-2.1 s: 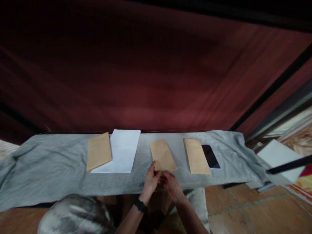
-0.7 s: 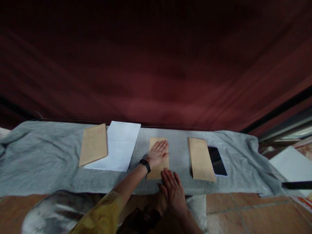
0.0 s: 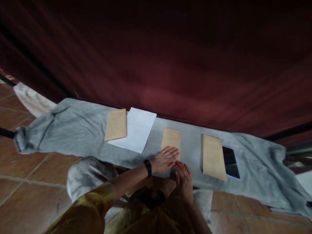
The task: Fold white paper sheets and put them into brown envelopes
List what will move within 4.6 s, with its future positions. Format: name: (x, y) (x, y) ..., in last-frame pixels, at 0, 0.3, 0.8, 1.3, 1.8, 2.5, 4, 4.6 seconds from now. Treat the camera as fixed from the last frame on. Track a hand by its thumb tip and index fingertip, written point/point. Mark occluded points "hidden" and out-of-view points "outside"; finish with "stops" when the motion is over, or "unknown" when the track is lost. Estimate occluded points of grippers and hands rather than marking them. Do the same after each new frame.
left hand: (175, 164)/(180, 156) (172, 180)/(180, 165) (171, 181)/(180, 169) (172, 182)/(180, 169) (172, 183)/(180, 168) (170, 173)/(174, 169) (173, 148)/(170, 136) (165, 171)/(171, 161)
right hand: (177, 174)/(174, 165) (181, 165)/(177, 157) (168, 144)/(167, 136) (168, 150)/(165, 142) (172, 148)/(170, 140) (173, 168)/(172, 157) (175, 173)/(176, 162) (168, 167)/(169, 155)

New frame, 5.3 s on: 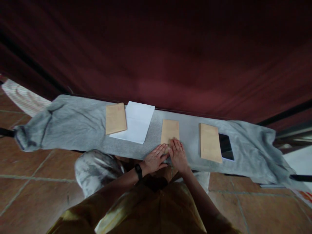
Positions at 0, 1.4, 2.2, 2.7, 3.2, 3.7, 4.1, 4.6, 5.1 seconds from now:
brown envelope: (170, 136) (171, 136) (177, 139) (175, 137) stops
left hand: (168, 166)/(170, 153) (158, 152)/(166, 149) (169, 156)/(171, 149) (164, 147)/(165, 141) (180, 148)/(182, 141) (181, 140)/(182, 131) (181, 138)/(181, 129) (178, 144)/(181, 136) (174, 156)/(177, 145)
right hand: (170, 150)/(171, 141) (177, 157)/(176, 148) unknown

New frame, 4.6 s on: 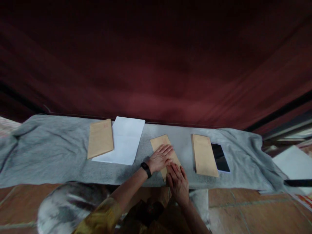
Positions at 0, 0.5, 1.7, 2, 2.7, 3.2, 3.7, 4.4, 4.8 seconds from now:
left hand: (171, 161)/(174, 151) (168, 176)/(171, 162) (168, 177)/(171, 164) (168, 177)/(170, 164) (166, 166)/(171, 158) (166, 149)/(168, 140) (172, 157)/(173, 148) (172, 173)/(177, 167) (177, 178)/(182, 174)
right hand: (170, 176)/(167, 166) (170, 176)/(168, 167) (170, 176)/(168, 166) (170, 176)/(168, 166) (169, 174)/(168, 164) (169, 173)/(168, 162) (177, 166)/(173, 157) (176, 153)/(173, 150) (175, 155)/(174, 154)

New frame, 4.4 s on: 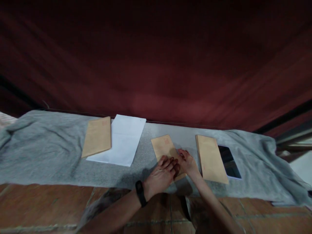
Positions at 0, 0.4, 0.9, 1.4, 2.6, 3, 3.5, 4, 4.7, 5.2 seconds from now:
left hand: (174, 176)/(180, 170) (179, 183)/(185, 178) (177, 182)/(182, 176) (183, 197)/(184, 175) (174, 177)/(175, 163) (166, 168)/(169, 154) (180, 161)/(178, 150) (171, 150)/(168, 139) (183, 157)/(181, 147) (176, 150)/(174, 140)
right hand: (179, 155)/(176, 151) (178, 156)/(176, 155) (179, 155)/(180, 157) (170, 156)/(167, 148) (173, 161)/(173, 150) (174, 172)/(172, 160) (173, 173)/(172, 162) (172, 171)/(174, 160) stops

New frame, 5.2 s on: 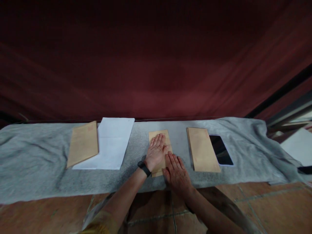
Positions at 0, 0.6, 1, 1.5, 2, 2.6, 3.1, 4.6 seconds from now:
brown envelope: (160, 151) (161, 152) (161, 152) (160, 152) (161, 151) (161, 152) (161, 152) (165, 142)
left hand: (166, 147)/(164, 137) (154, 148)/(152, 138) (169, 169)/(169, 155) (160, 167)/(159, 154) (164, 158)/(166, 149) (164, 146)/(164, 137) unknown
right hand: (165, 169)/(166, 156) (167, 169)/(167, 157) (170, 169)/(167, 156) (173, 168)/(169, 157) (166, 173)/(162, 162) (160, 178)/(159, 165) (160, 177)/(161, 162) (167, 167)/(165, 154)

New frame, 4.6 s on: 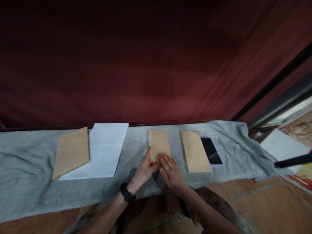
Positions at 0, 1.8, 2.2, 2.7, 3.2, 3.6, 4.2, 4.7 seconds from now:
brown envelope: (160, 146) (164, 145) (196, 145) (198, 149) (195, 150) stops
right hand: (163, 170)/(160, 157) (173, 161)/(169, 153) (212, 145)/(208, 139) (205, 147)/(200, 142) (197, 149)/(191, 145) (194, 150)/(189, 145) (175, 156)/(169, 152) (166, 162)/(158, 160)

